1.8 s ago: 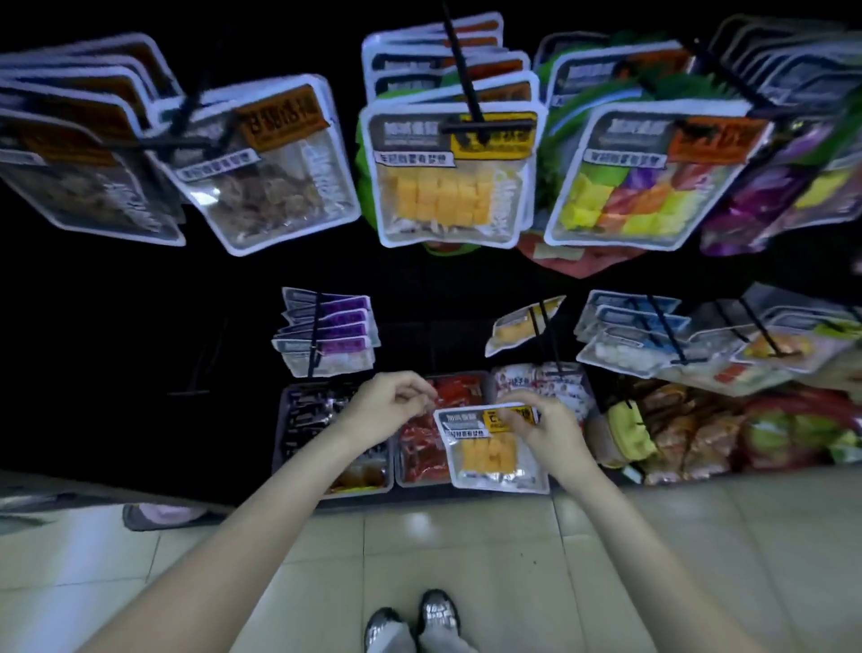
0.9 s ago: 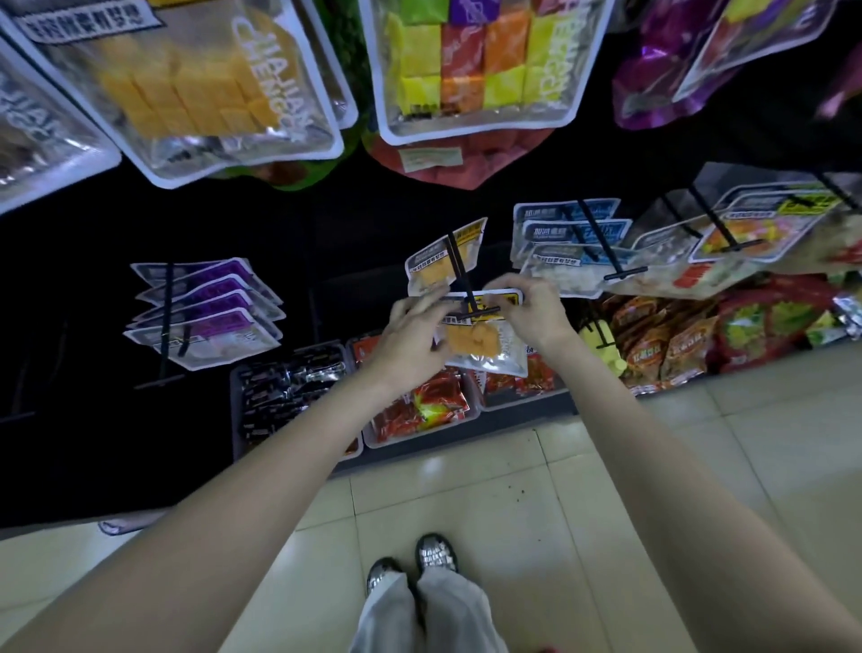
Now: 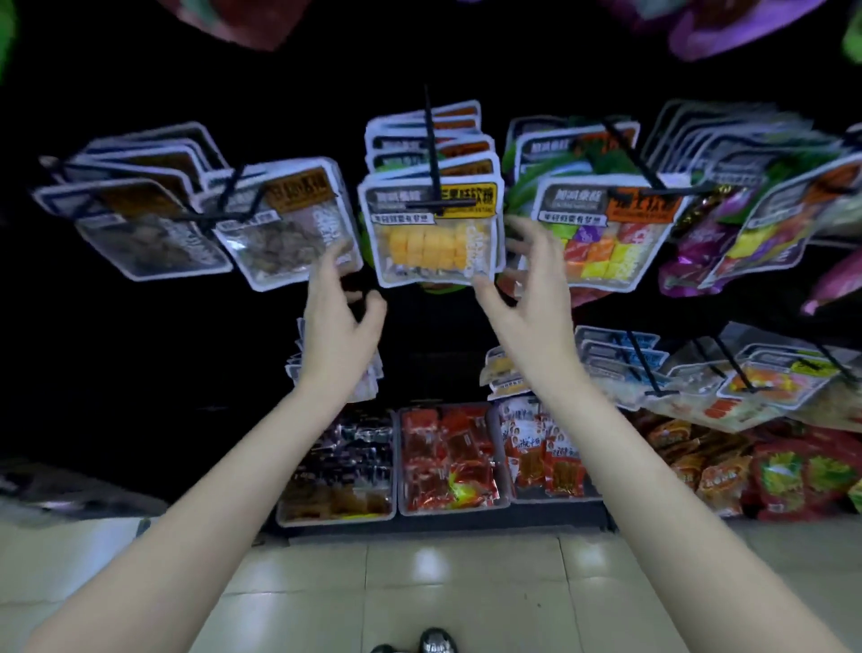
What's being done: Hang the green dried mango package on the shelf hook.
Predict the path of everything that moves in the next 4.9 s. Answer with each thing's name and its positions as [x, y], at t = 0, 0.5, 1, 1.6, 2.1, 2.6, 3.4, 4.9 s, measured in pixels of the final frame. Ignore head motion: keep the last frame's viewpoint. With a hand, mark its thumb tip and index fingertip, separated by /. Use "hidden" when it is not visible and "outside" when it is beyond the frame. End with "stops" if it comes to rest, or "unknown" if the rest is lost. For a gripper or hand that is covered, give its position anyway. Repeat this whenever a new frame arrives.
yellow mango gummy pack: [434, 232] [432, 295] [526, 482] [531, 415] [536, 408] [528, 403] [521, 392] [521, 392]
left hand: [377, 284]/[356, 235] [385, 308]/[392, 272] [514, 448]/[519, 444] [512, 391]/[522, 382] [522, 385]/[524, 377] [503, 373]/[511, 366] [532, 283]/[523, 229] [422, 230]/[406, 236]
right hand: [471, 270]/[498, 220] [465, 278]/[496, 191] [555, 471]/[536, 434] [566, 412]/[547, 377] [570, 409]/[547, 373] [566, 412]/[544, 363] [632, 256]/[675, 200] [535, 294]/[540, 231]

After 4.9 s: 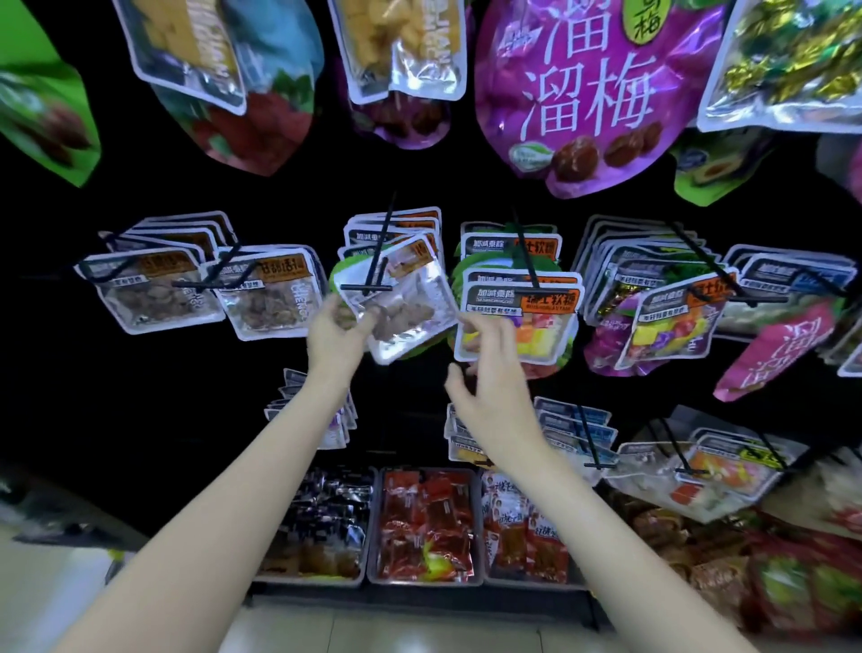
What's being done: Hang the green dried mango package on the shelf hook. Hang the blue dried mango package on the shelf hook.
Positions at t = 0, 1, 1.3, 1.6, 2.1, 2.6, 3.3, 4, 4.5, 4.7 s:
clear pack of brown dried plums: [399, 296] [118, 356] [108, 329] [106, 326] [130, 294] [121, 295] [121, 295] hidden hidden hidden
clear pack of brown dried plums: [269, 294] [269, 294] [269, 294] [269, 294] [269, 294] [268, 294] [205, 384] [133, 329] [152, 301] [143, 304]
left hand: [374, 303]/[362, 306] [74, 316]/[62, 314] [65, 284]/[64, 274] [74, 284]/[70, 271] [98, 326]/[68, 286] [170, 338]/[159, 286] [167, 346]/[138, 311] [87, 314]/[81, 289] [135, 340]/[126, 285] [140, 372]/[153, 341]
right hand: [450, 361]/[454, 312] [153, 351]/[124, 308] [143, 325]/[124, 275] [142, 322]/[121, 273] [224, 349]/[230, 304] [275, 293]/[282, 272] [222, 356]/[199, 346] [152, 334]/[115, 278] [184, 347]/[173, 278] [234, 367]/[230, 314]

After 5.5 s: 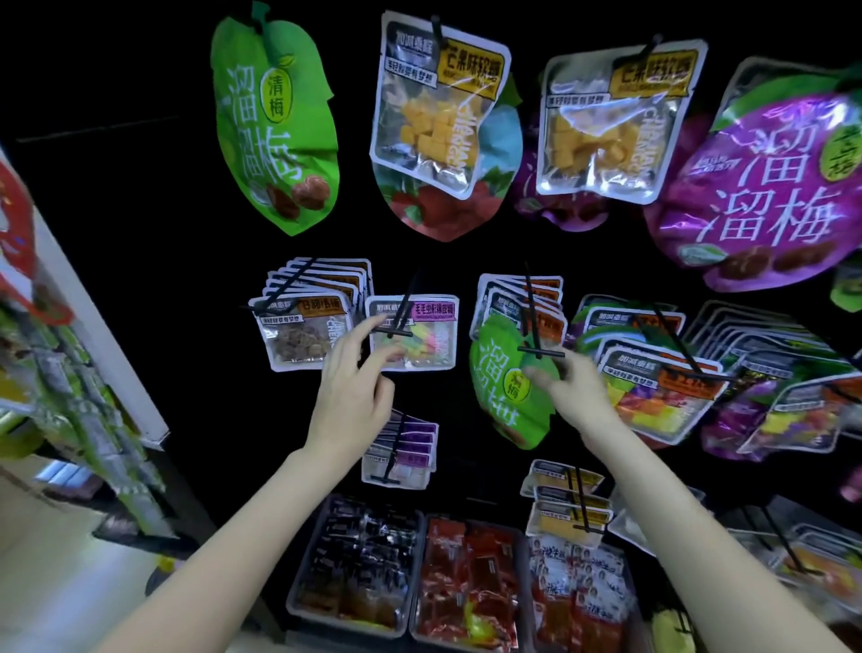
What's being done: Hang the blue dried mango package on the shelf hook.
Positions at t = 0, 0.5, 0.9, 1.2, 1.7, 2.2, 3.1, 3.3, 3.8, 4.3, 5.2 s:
green plum-shaped pouch: [512, 381] [437, 359] [275, 247] [262, 160] [266, 145] [285, 147] stops
multicolor cube candy pack: hidden hidden hidden hidden hidden [504, 331] [525, 345] [543, 346] [540, 334] stops
left hand: [380, 371]/[400, 350] [375, 309]/[378, 274] [179, 153]/[147, 75] [164, 69]/outside [269, 98]/[253, 21] [402, 281]/[426, 244] [497, 356]/[512, 305] [485, 353]/[504, 315] [584, 396]/[594, 348] [637, 385]/[638, 372] [619, 383]/[617, 367]
right hand: [523, 361]/[538, 341] [455, 313]/[461, 307] [266, 163]/[256, 116] [256, 44]/outside [296, 80]/[276, 25] [562, 269]/[529, 259] [527, 387]/[521, 339] [563, 395]/[546, 361] [702, 411]/[688, 390] [658, 401]/[707, 355] [667, 391]/[688, 360]

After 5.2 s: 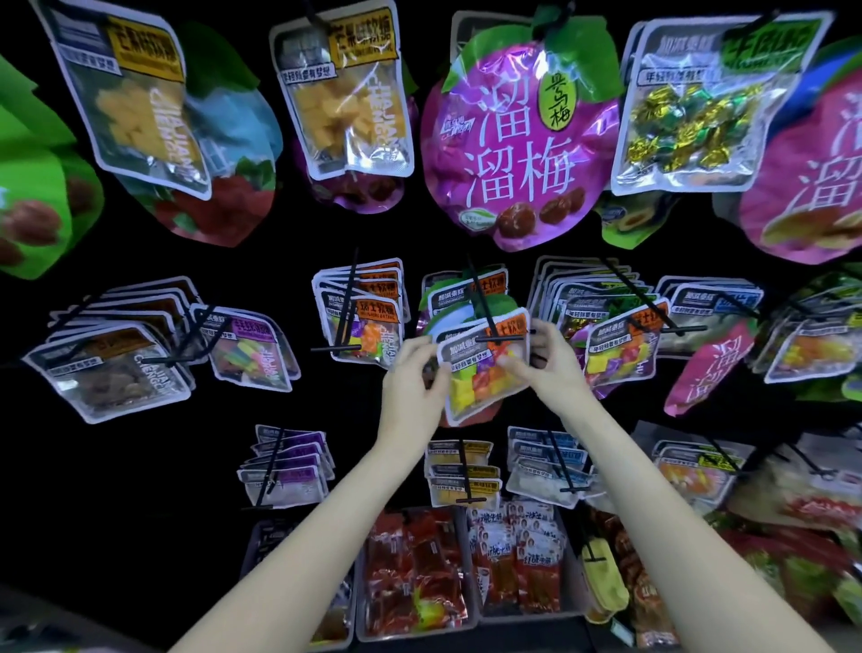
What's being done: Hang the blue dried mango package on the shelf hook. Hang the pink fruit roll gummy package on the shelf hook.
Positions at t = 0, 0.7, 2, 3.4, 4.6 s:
multicolor cube candy pack: [483, 366] [398, 441] [360, 344] [358, 327] [358, 327]
multicolor cube candy pack: [624, 346] [624, 346] [624, 346] [644, 371] [350, 387]
left hand: [444, 358]/[446, 342] [350, 411]/[359, 391] [343, 377]/[342, 340] [643, 401]/[645, 406] [317, 368]/[318, 327]
right hand: [493, 356]/[514, 320] [415, 398]/[404, 367] [390, 359]/[366, 301] [655, 389]/[673, 321] [367, 373]/[352, 339]

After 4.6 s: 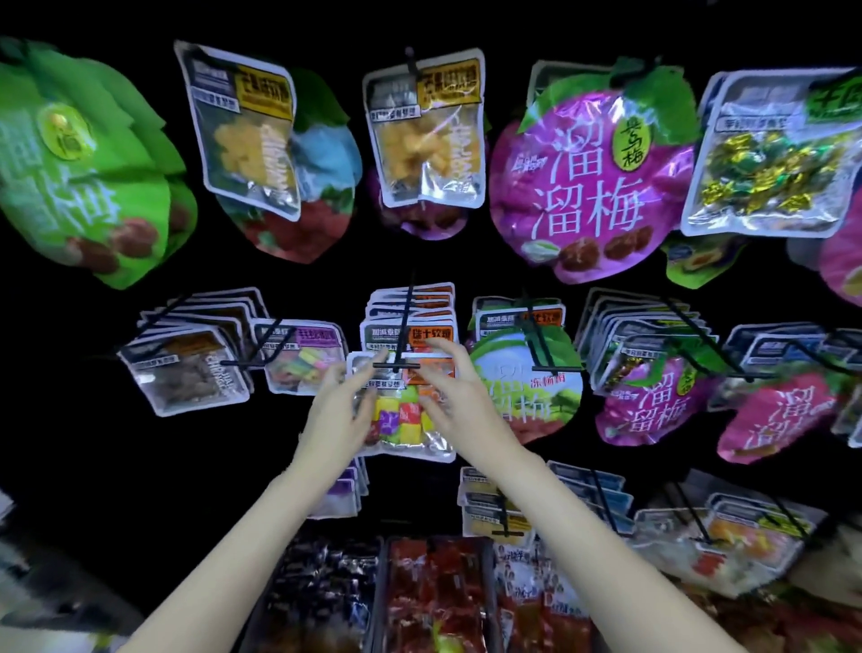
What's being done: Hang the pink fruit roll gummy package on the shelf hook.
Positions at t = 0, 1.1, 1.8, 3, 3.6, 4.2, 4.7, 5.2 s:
multicolor cube candy pack: [401, 405] [416, 364] [407, 369] stops
yellow mango gummy pack: [427, 131] [412, 136] [418, 143] [174, 282] [329, 460] [473, 629] [467, 616] [462, 617]
yellow mango gummy pack: [242, 131] [242, 131] [242, 131] [239, 132] [411, 366] [535, 596] [507, 555] [527, 565]
left hand: [373, 384]/[377, 344] [387, 350]/[408, 343] [334, 250]/[335, 228] [133, 263]/[66, 202] [305, 441]/[286, 381] [457, 610]/[478, 566] [454, 597]/[463, 557] [449, 598]/[450, 556]
right hand: [420, 393]/[408, 359] [458, 146]/[468, 45] [457, 154]/[460, 129] [256, 108]/[281, 57] [449, 322]/[419, 307] [563, 574]/[538, 559] [547, 547]/[514, 514] [552, 550]/[519, 515]

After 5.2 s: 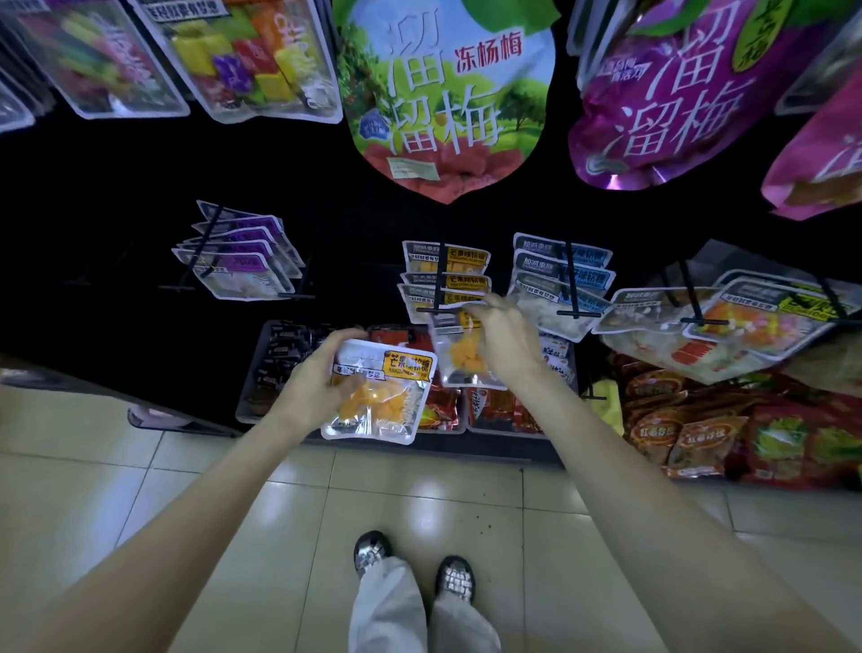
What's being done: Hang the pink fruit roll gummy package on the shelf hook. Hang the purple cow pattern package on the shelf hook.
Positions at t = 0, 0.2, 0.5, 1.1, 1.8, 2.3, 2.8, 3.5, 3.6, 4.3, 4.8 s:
yellow mango gummy pack: [380, 392] [385, 392] [383, 387] [426, 370] [441, 336] [446, 312] [446, 312] [446, 312] [446, 312] [446, 312] hidden
yellow mango gummy pack: [469, 346] [455, 344] [448, 333] [439, 289] [439, 289] hidden hidden hidden hidden hidden hidden
purple plum-shaped pouch: [687, 88] [687, 88] [687, 88] [687, 88] [687, 88] [687, 88] [687, 88] [619, 211] [613, 147] outside hidden
left hand: [362, 374]/[367, 334] [368, 376]/[372, 335] [367, 372]/[371, 332] [403, 352]/[403, 313] [354, 367]/[366, 344] [385, 299]/[401, 264] [612, 87]/outside outside/[685, 3] outside outside unknown
right hand: [499, 331]/[465, 295] [492, 329]/[460, 306] [485, 316]/[454, 289] [448, 353]/[449, 307] [471, 324]/[455, 300] [537, 303]/[533, 223] [857, 11]/outside outside outside unknown

